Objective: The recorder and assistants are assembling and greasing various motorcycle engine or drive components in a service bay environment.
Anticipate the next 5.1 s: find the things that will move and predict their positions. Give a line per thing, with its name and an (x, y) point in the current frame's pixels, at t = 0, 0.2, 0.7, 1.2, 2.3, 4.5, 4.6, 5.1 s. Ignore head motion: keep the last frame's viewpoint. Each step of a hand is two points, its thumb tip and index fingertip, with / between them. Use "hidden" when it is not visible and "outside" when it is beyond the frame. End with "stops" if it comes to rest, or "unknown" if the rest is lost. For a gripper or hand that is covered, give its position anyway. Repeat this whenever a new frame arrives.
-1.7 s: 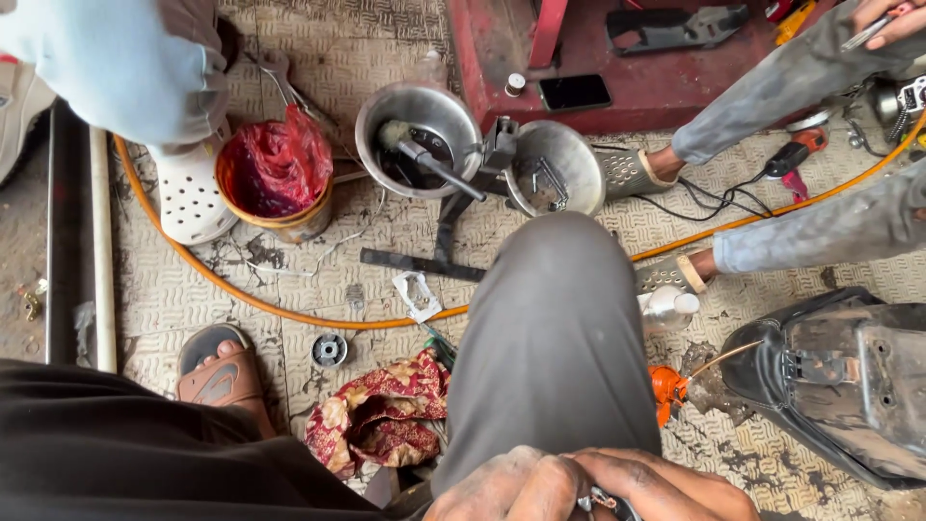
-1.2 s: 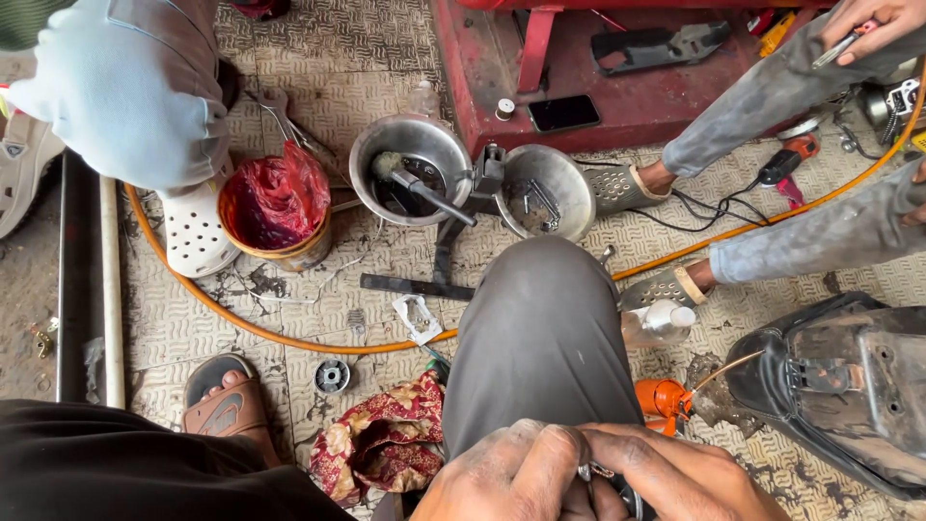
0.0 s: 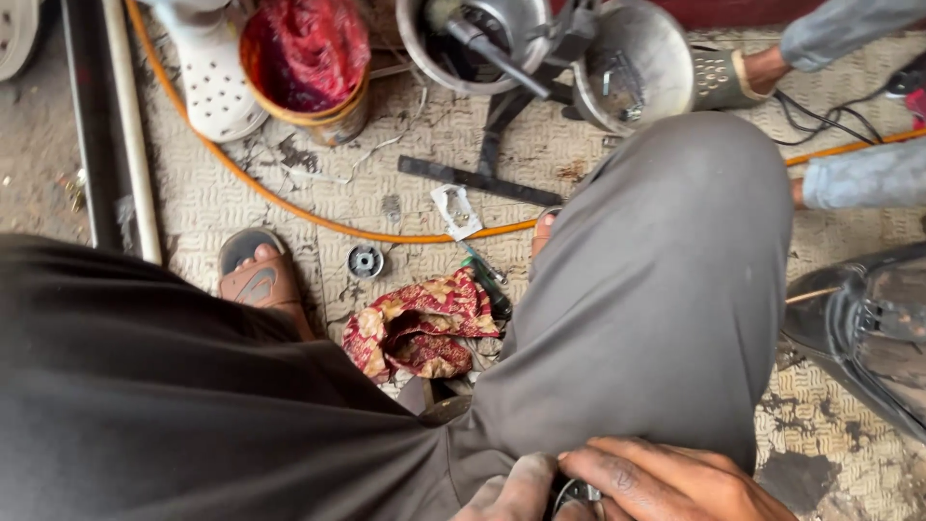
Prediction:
round metal clutch part: (576, 496) (580, 496) (589, 496) hidden hidden (587, 483) stops
left hand: (562, 483)/(543, 470) (556, 482)/(525, 441) (565, 494)/(556, 477) (567, 482)/(555, 462) (563, 463)/(555, 426) (568, 461)/(560, 477) (572, 463)/(565, 469) (568, 506)/(557, 493)
right hand: (612, 505)/(574, 458) (611, 501)/(578, 450) (609, 496)/(579, 449) (613, 499)/(586, 447) (613, 496)/(586, 445) (606, 498)/(579, 449) (616, 493)/(587, 442) (603, 489)/(574, 444)

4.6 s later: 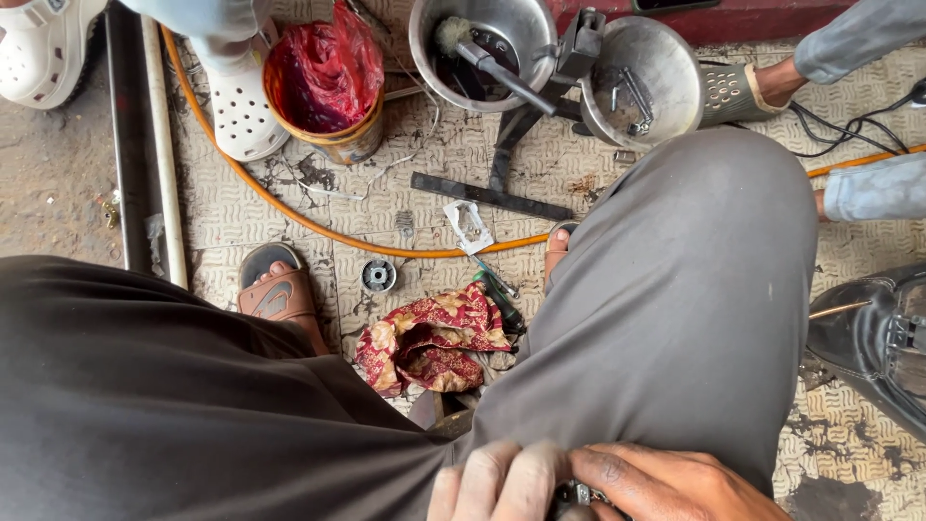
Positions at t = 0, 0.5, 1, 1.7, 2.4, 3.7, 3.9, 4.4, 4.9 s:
round metal clutch part: (577, 496) (581, 496) (577, 502) (565, 504) (578, 504) (565, 498) (565, 497) (565, 503) (554, 507)
left hand: (566, 478)/(558, 483) outside/(553, 509) (565, 519)/(560, 501) (560, 474)/(545, 453) (561, 506)/(556, 491) (570, 491)/(551, 479) (582, 510)/(565, 483) (548, 502)/(540, 493) (544, 479)/(538, 449)
right hand: (613, 510)/(582, 458) (599, 506)/(570, 459) (611, 515)/(577, 466) (591, 512)/(564, 468) (600, 514)/(567, 475) (597, 513)/(562, 460) (596, 510)/(558, 462) (597, 512)/(557, 466) (585, 512)/(556, 465)

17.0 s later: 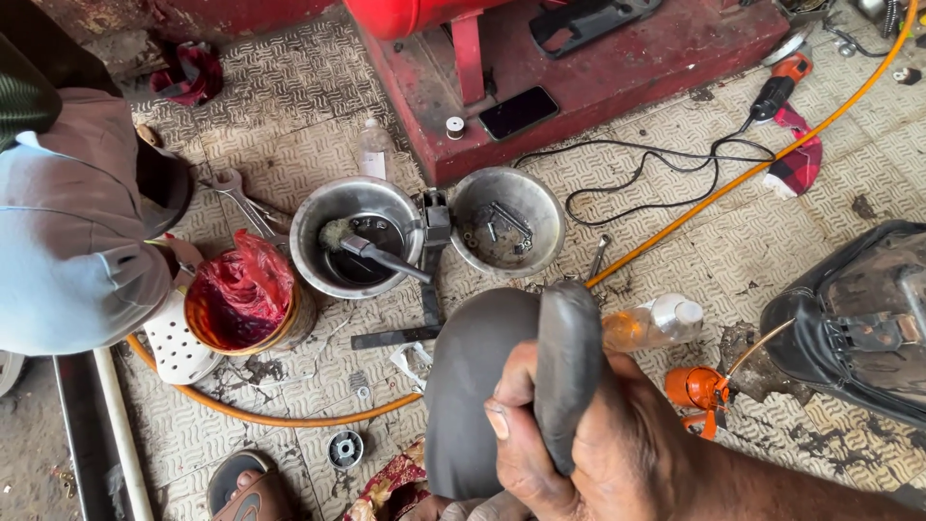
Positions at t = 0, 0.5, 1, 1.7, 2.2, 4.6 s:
round metal clutch part: hidden (522, 512) (525, 512) (531, 514) (549, 495) (565, 486)
grey-handled screwdriver: (567, 369) (600, 400) (623, 407) (642, 395) (689, 411) (627, 374)
right hand: (505, 422)/(507, 385) (518, 441)/(520, 424) (518, 441)/(525, 417) (539, 437)/(550, 406) (550, 437)/(567, 414) (547, 426)/(556, 328)

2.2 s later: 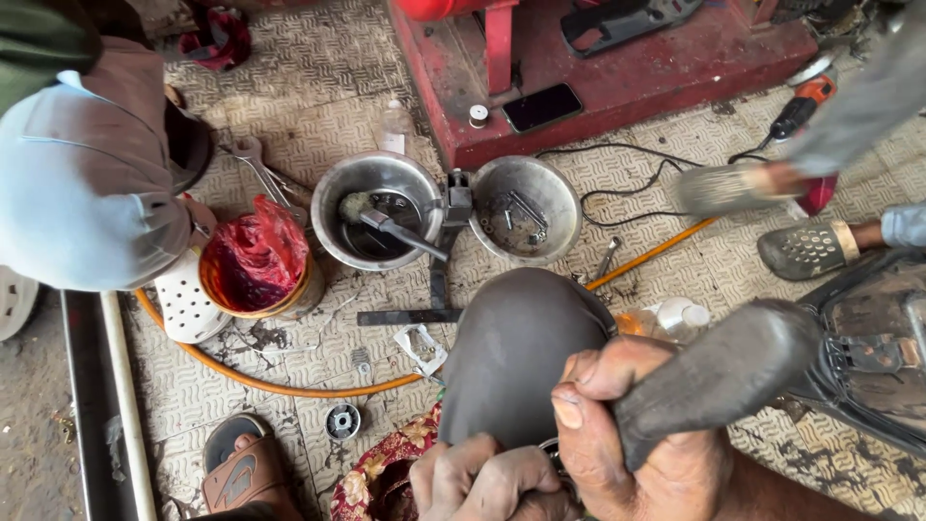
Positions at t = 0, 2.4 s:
grey-handled screwdriver: (709, 379) (654, 339)
left hand: (566, 466)/(544, 501) (571, 442)/(565, 463)
right hand: (569, 400)/(592, 375) (569, 386)/(588, 292)

